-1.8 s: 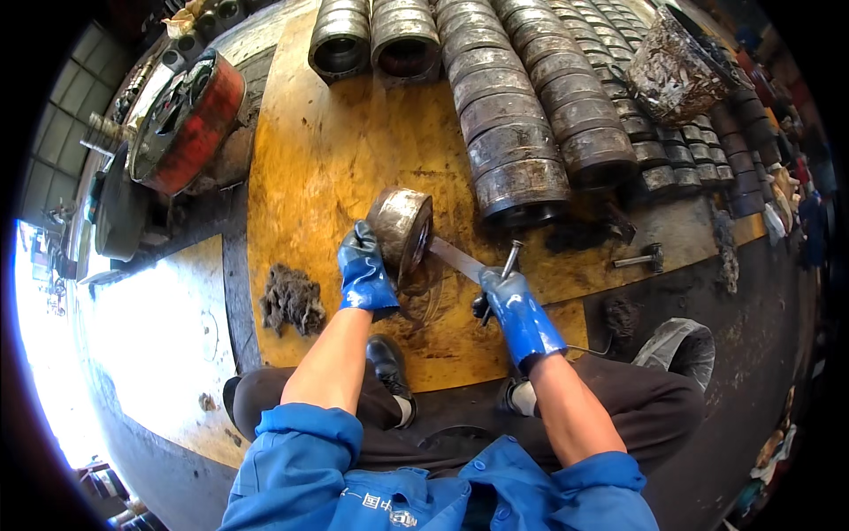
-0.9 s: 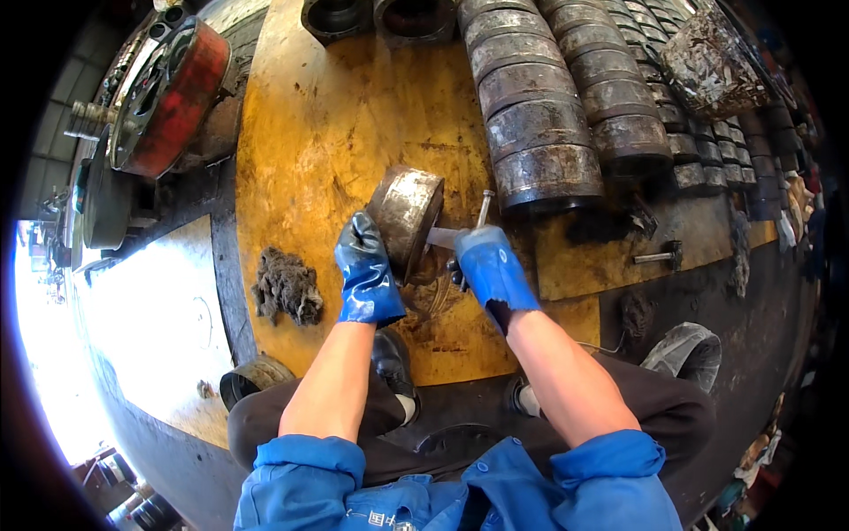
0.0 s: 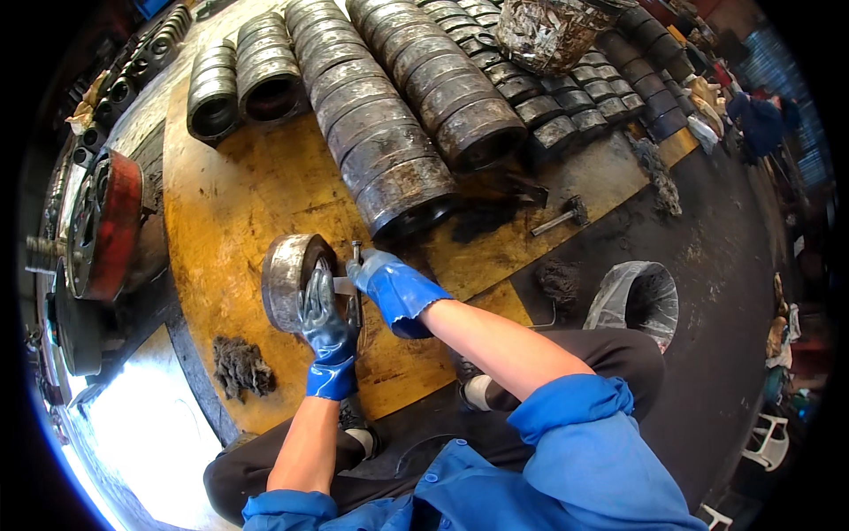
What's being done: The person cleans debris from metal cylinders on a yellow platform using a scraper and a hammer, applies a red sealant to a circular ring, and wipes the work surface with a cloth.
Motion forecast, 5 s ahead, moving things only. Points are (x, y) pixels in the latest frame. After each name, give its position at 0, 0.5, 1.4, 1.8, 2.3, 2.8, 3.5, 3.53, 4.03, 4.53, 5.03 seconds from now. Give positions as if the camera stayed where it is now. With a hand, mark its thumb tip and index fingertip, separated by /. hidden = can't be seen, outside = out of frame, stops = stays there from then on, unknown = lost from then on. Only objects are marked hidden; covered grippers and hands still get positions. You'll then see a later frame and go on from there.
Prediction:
metal-handled hammer: (562, 218) (562, 218) (557, 205) (520, 179) (392, 299) (430, 263) (403, 280) (400, 274) (402, 268) (409, 281) (394, 282)
left hand: (350, 298)/(328, 274) (355, 285)/(359, 280) (372, 287)/(367, 289) (379, 271)/(373, 274) (372, 273)/(370, 277) (375, 279)/(371, 282) (370, 281)/(369, 275) (368, 280)/(367, 277) (376, 279)/(371, 284) (374, 276)/(369, 279) (371, 279)/(368, 277)
right hand: (349, 262)/(361, 269) (454, 259)/(460, 260) (554, 221)/(555, 221) (536, 218)/(527, 207) (404, 322)/(406, 317) (423, 296)/(424, 298) (408, 313)/(411, 308) (407, 308)/(412, 305) (405, 299)/(405, 298) (402, 305)/(405, 307) (402, 311)/(407, 312)

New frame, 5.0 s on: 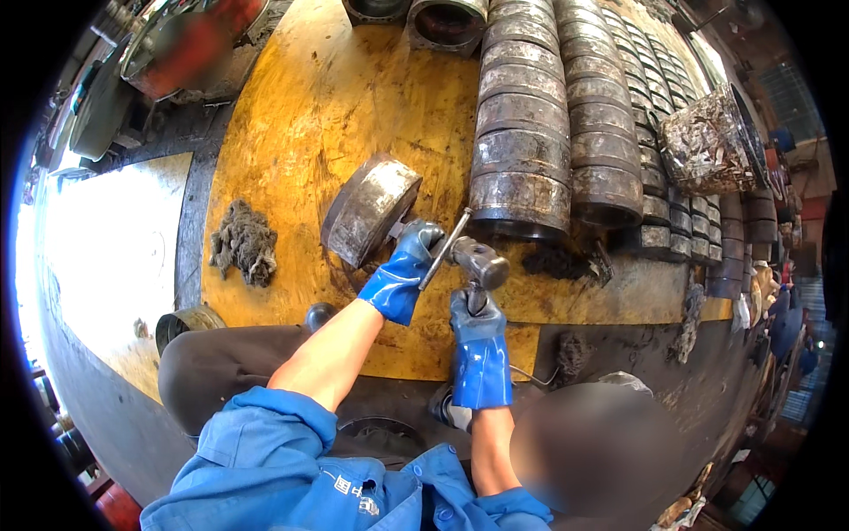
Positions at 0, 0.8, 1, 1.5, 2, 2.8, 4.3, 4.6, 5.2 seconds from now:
flat metal scraper with crosswise bolt: (419, 239) (419, 240) (417, 241) (411, 243) (414, 253) (487, 194) (584, 190) (578, 181) (565, 149)
metal-handled hammer: (478, 273) (477, 280) (467, 275) (451, 273) (544, 305) hidden (590, 302) stops
red-coated circular ring: hidden hidden hidden hidden (333, 202) (333, 202) (344, 196) (351, 196) (287, 102)
left hand: (442, 248)/(441, 244) (440, 248)/(437, 245) (438, 249)/(437, 245) (434, 255)/(429, 253) (449, 276)/(451, 273) (543, 268)/(546, 256) (323, 219)/(333, 202) (338, 220)/(338, 216) (256, 126)/(266, 122)
right hand: (455, 297)/(458, 300) (457, 298)/(460, 298) (456, 298)/(461, 299) (453, 301)/(459, 305) (544, 289)/(538, 295) (558, 271)/(524, 281) (614, 242)/(577, 232) (609, 240)/(571, 230) (574, 258)/(577, 225)

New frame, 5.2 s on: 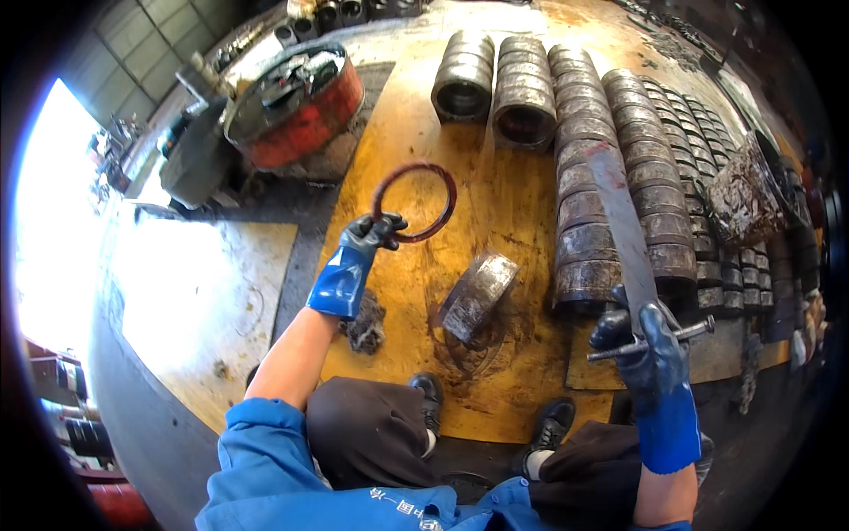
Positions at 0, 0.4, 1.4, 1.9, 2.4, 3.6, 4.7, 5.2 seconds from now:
flat metal scraper with crosswise bolt: (629, 246) (597, 238) (501, 295) (540, 315) (553, 327) (626, 289) (583, 297) (553, 311)
red-coated circular ring: (414, 203) (356, 117) (351, 182) (351, 178) (421, 259) (497, 220) (485, 269) (483, 293)
left hand: (388, 220)/(395, 217) (382, 183)/(398, 159) (403, 252)/(450, 192) (377, 208)/(417, 198) (391, 228)/(401, 216) (443, 234)/(448, 224) (459, 255)/(457, 255) (467, 277)/(457, 272)
right hand: (638, 320)/(639, 297) (631, 342)/(606, 315) (560, 366)/(518, 350) (597, 379)/(543, 389) (628, 360)/(585, 375) (651, 318)/(622, 319) (643, 350)/(618, 339) (604, 361)/(594, 326)

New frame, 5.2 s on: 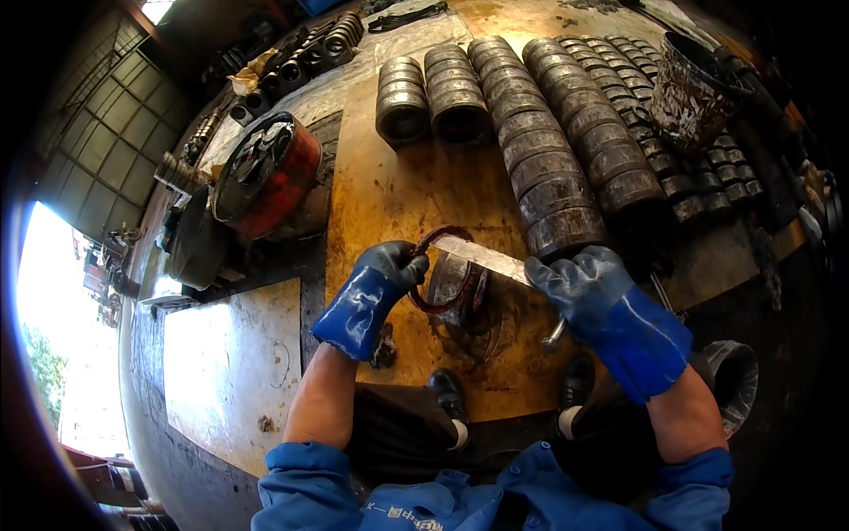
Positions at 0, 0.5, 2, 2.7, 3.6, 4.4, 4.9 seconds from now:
flat metal scraper with crosswise bolt: (491, 260) (503, 246) (511, 235) (503, 226) (734, 400) (679, 434) (695, 447)
red-coated circular ring: (440, 269) (438, 263) (419, 209) (410, 229) (404, 203) (418, 203) (421, 199)
left hand: (421, 260)/(416, 260) (419, 257)/(415, 258) (395, 221)/(397, 214) (387, 224)/(393, 227) (371, 208)/(380, 204) (386, 204)/(395, 202) (387, 207)/(398, 202)
right hand: (557, 288)/(535, 260) (595, 266)/(582, 249) (547, 251)/(538, 257) (547, 247)/(545, 247) (725, 420)/(718, 420) (659, 458)/(665, 454) (689, 463)/(683, 454)

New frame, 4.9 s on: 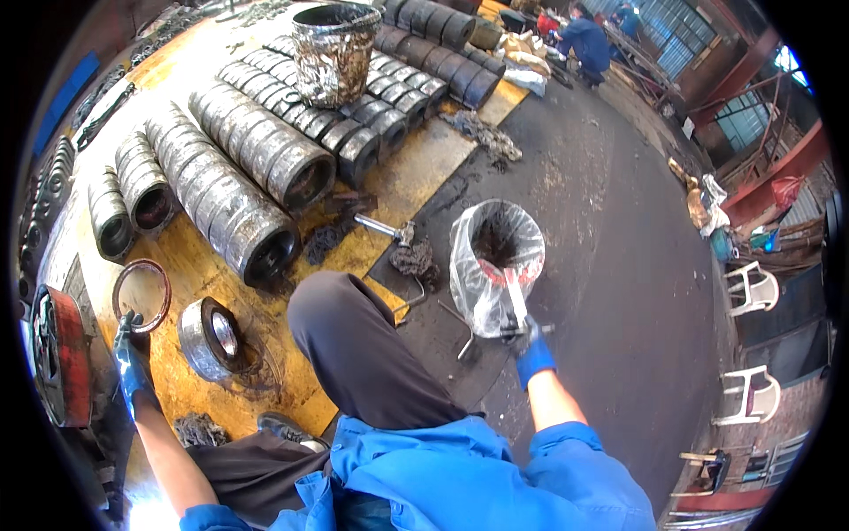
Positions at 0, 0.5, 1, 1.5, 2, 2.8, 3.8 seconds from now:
flat metal scraper with crosswise bolt: (516, 300) (397, 272) (144, 200) (119, 317) (139, 315) (196, 306) (199, 278)
red-coated circular ring: (141, 296) (122, 266) (78, 286) (81, 319) (111, 330) (167, 323) (146, 310)
left hand: (124, 320)/(129, 310) (121, 306)/(120, 301) (95, 314)/(96, 293) (97, 335)/(96, 302) (93, 341)/(106, 334) (150, 336)/(147, 321) (123, 328)/(125, 321)
right hand: (525, 314)/(511, 313) (538, 297)/(531, 295) (195, 207)/(178, 234) (155, 323)/(155, 338) (177, 305)/(181, 331) (220, 291)/(227, 316) (235, 279)/(247, 283)

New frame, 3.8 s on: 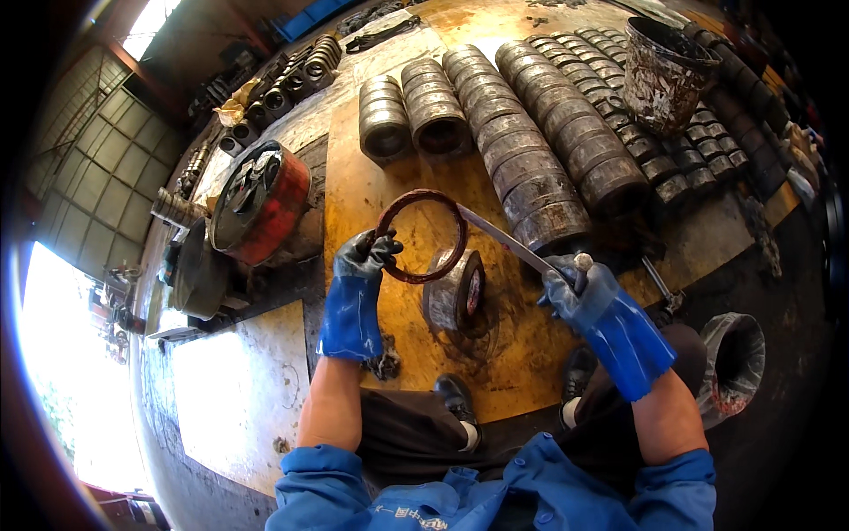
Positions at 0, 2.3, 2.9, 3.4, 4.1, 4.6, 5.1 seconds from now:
flat metal scraper with crosswise bolt: (512, 247) (521, 239) (495, 253) (506, 235) (501, 235) (460, 254) (445, 229)
red-coated circular ring: (422, 236) (437, 239) (436, 244) (465, 236) (494, 222) (461, 225) (425, 193)
left hand: (384, 238)/(387, 230) (397, 237)/(405, 233) (405, 239)/(412, 236) (427, 258)/(430, 235) (482, 184)/(466, 162) (469, 209)/(453, 205) (414, 179)/(396, 188)
right hand: (553, 273)/(559, 283) (559, 260)/(543, 265) (542, 276)/(528, 280) (541, 269)/(528, 260) (517, 261)/(507, 247) (483, 287)/(468, 272) (493, 268)/(485, 257)

